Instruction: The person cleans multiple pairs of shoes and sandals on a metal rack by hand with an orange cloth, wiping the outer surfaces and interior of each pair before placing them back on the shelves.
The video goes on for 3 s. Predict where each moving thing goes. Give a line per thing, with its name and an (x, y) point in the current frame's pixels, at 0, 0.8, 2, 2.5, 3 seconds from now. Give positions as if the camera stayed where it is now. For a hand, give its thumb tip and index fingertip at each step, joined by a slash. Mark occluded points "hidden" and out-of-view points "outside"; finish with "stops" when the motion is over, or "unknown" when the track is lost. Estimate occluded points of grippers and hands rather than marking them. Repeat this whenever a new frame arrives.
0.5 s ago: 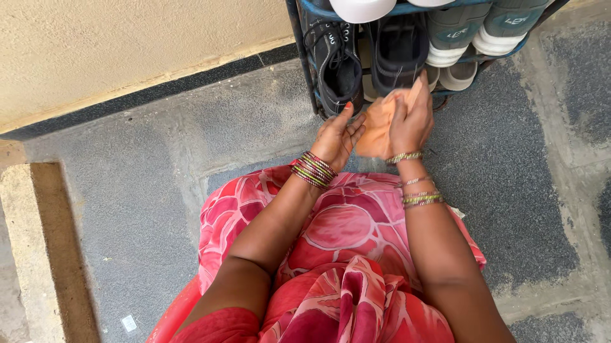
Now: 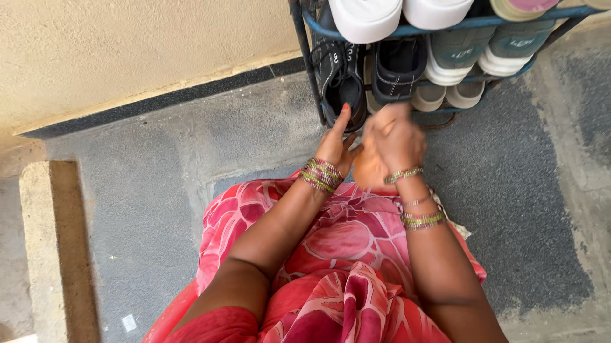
orange cloth: (370, 160) (352, 161) (391, 139) (390, 120) (358, 105)
black lace-up sneaker: (341, 81) (341, 79) (349, 70) (350, 65) (341, 60)
left hand: (344, 108)/(350, 112) (340, 112)/(345, 115) (364, 107)/(331, 60) (359, 93)/(346, 51) (327, 121)/(290, 87)
right hand: (373, 121)/(399, 113) (353, 125)/(365, 127) (399, 103)/(432, 89) (397, 91)/(426, 62) (359, 109)/(365, 106)

